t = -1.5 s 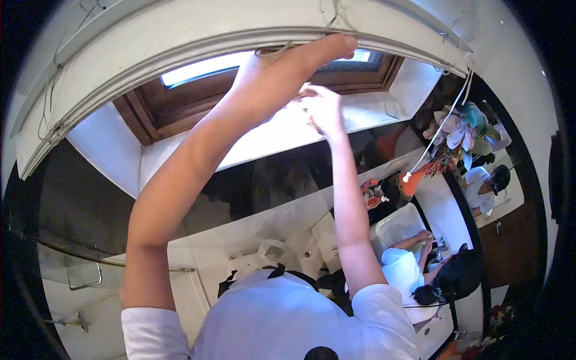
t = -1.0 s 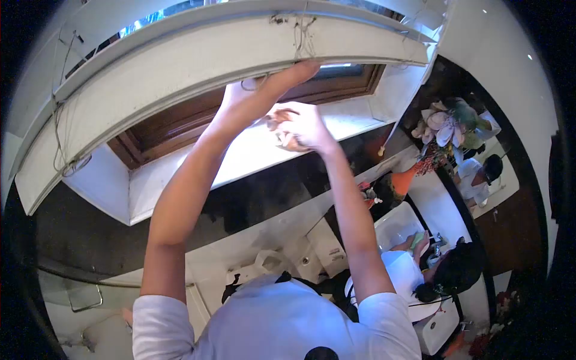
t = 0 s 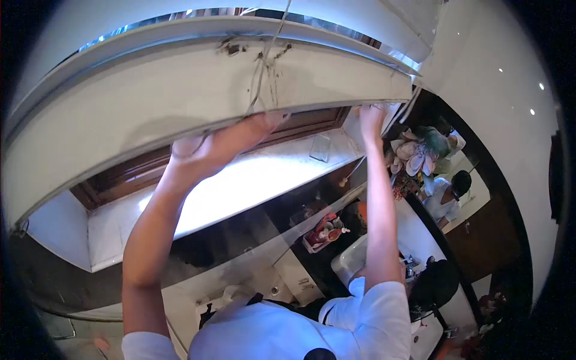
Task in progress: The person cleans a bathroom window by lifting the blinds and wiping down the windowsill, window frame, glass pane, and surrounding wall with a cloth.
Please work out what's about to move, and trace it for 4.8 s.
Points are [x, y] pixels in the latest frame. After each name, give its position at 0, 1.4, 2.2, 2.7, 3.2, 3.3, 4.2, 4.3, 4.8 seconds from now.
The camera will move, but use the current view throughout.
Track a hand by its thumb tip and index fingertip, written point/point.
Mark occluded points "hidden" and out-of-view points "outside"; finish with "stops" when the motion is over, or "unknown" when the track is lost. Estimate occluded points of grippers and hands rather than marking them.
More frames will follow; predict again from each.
white slatted window blinds: [252, 54] [243, 56] [265, 47] [285, 14] [293, 0] [295, 2] outside outside [288, 6]
orange cleaning cloth: [358, 110] [375, 116] [369, 135] [368, 107] hidden hidden hidden hidden [336, 137]
left hand: [272, 125]/[274, 101] [283, 126]/[279, 107] [275, 126]/[264, 110] [251, 125]/[245, 107] [247, 133]/[242, 117] [238, 129]/[237, 110] [276, 142]/[271, 128] [283, 147]/[275, 139] [276, 144]/[274, 122]
right hand: [362, 103]/[364, 93] [383, 119]/[381, 108] [372, 146]/[372, 133] [366, 113]/[368, 100] [369, 87]/[374, 77] [372, 85]/[374, 75] [389, 60]/[397, 48] [381, 61]/[388, 50] [351, 134]/[347, 124]

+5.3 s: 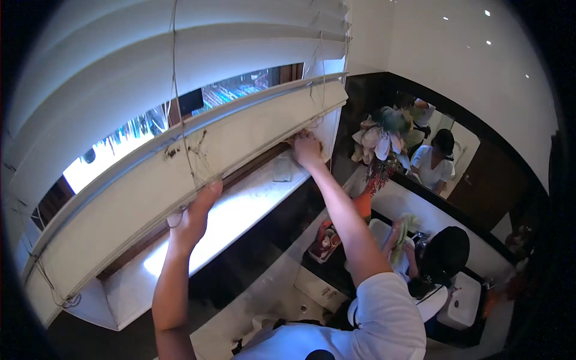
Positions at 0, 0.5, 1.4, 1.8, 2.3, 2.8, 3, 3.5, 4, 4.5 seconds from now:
white slatted window blinds: [176, 130] [178, 139] [169, 147] [168, 147] [174, 148] stops
orange cleaning cloth: [297, 140] [315, 156] [316, 130] [313, 141] [309, 155] [297, 146] [299, 149] [295, 142] [313, 145] [312, 164]
right hand: [298, 143]/[300, 139] [318, 146]/[318, 146] [319, 133]/[317, 125] [319, 115]/[316, 105] [315, 129]/[312, 134] [300, 153]/[300, 141] [304, 153]/[302, 144] [304, 141]/[299, 134] [321, 146]/[321, 143] [320, 158]/[309, 147]

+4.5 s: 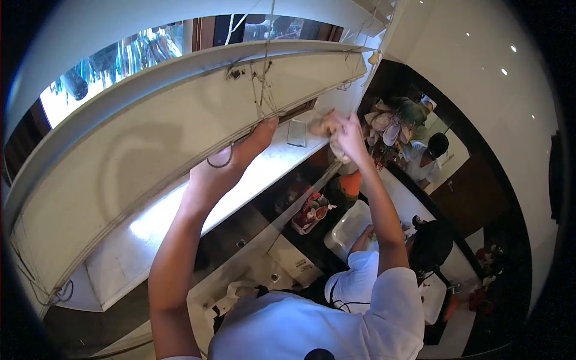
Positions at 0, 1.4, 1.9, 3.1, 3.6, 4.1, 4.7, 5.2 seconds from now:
white slatted window blinds: [216, 81] [218, 82] [213, 80] [218, 75] [220, 79] [234, 77] [207, 80] [205, 91]
orange cleaning cloth: [329, 133] [332, 161] [307, 163] [295, 132] [304, 131] [297, 117] [287, 162] [288, 171]
small square glass piece: [297, 133] [297, 133] [296, 133] hidden hidden hidden [316, 130] [316, 130]
right hand: [339, 129]/[331, 116] [335, 149]/[323, 147] [304, 139]/[294, 132] [295, 133]/[303, 127] [293, 133]/[300, 132] [303, 115]/[309, 117] [296, 154]/[292, 151] [247, 171]/[253, 166]

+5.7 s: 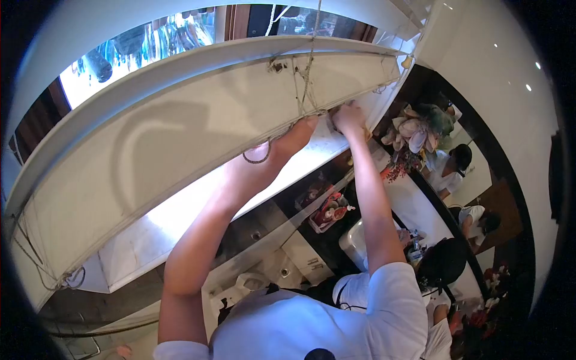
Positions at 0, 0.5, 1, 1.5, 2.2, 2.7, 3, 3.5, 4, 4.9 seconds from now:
white slatted window blinds: [243, 76] [244, 77] [246, 71] [243, 72] [209, 84] [155, 122] [142, 130] [134, 132] [127, 138] [171, 122]
orange cleaning cloth: [358, 128] [358, 126] [338, 113] [336, 114] [276, 126] hidden hidden hidden hidden hidden
left hand: [314, 129]/[308, 116] [307, 124]/[305, 112] [309, 124]/[305, 110] [306, 121]/[303, 108] [293, 130]/[298, 121] [317, 141]/[309, 133] [314, 137]/[309, 129] [316, 131]/[312, 124] [304, 143]/[302, 133] [277, 157]/[275, 129]
right hand: [334, 110]/[343, 112] [334, 109]/[337, 110] [339, 92]/[337, 97] [345, 96]/[340, 95] [280, 121]/[281, 117] [283, 132]/[287, 125] [287, 134]/[291, 127] [312, 117]/[318, 111] [319, 108]/[327, 103] [248, 142]/[258, 127]

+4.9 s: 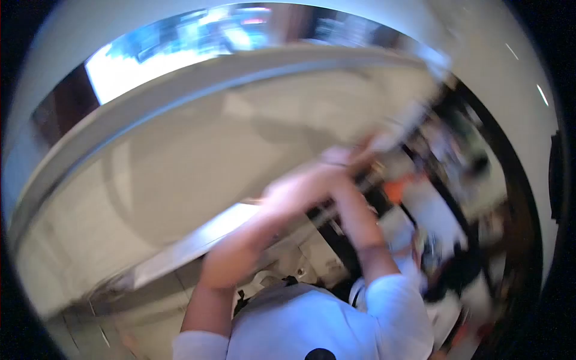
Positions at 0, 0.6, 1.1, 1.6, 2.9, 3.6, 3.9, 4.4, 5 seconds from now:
white slatted window blinds: [234, 108] [396, 70] [306, 43] [303, 65] [266, 57] [220, 76] [235, 78] [229, 83] [229, 83]
orange cleaning cloth: hidden [268, 164] [281, 180] [310, 164] [303, 132] [302, 139] [319, 129] [311, 130] [303, 133]
left hand: [339, 149]/[334, 124] [356, 103]/[350, 99] [362, 119]/[351, 113] [373, 129]/[369, 124] [317, 86]/[308, 95] [318, 93]/[313, 70] [333, 99]/[319, 84] [323, 98]/[312, 86] [327, 104]/[319, 92]
right hand: [291, 137]/[300, 123] [270, 143]/[276, 131] [278, 143]/[279, 134] [331, 148]/[334, 134] [302, 134]/[301, 121] [307, 135]/[305, 128] [315, 114]/[310, 108] [307, 128]/[303, 120] [300, 128]/[297, 120]

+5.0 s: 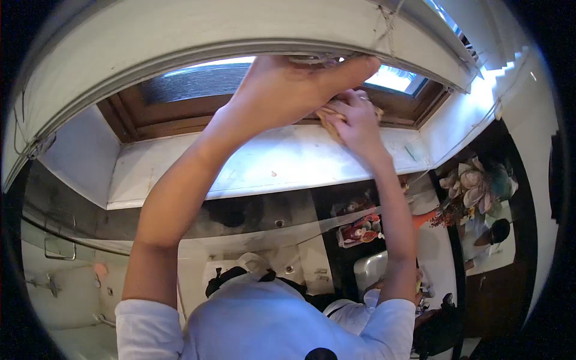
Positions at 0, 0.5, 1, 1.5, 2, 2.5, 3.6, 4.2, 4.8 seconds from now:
white slatted window blinds: [248, 20] [284, 8] [292, 9] [299, 3] [290, 9] [310, 15] hidden hidden hidden
orange cleaning cloth: [335, 121] [362, 120] [379, 116] [366, 112] [355, 115] [344, 111] [385, 8] [348, 88] hidden
left hand: [361, 73]/[357, 61] [357, 56]/[358, 56] [365, 58]/[354, 55] [366, 65]/[355, 53] [353, 53]/[346, 57] [370, 74]/[365, 66] unknown
right hand: [332, 114]/[333, 105] [359, 113]/[358, 104] [401, 96]/[402, 96] [379, 89]/[380, 80] [364, 99]/[353, 82] [347, 96]/[340, 81] outside [351, 84]/[367, 59] unknown

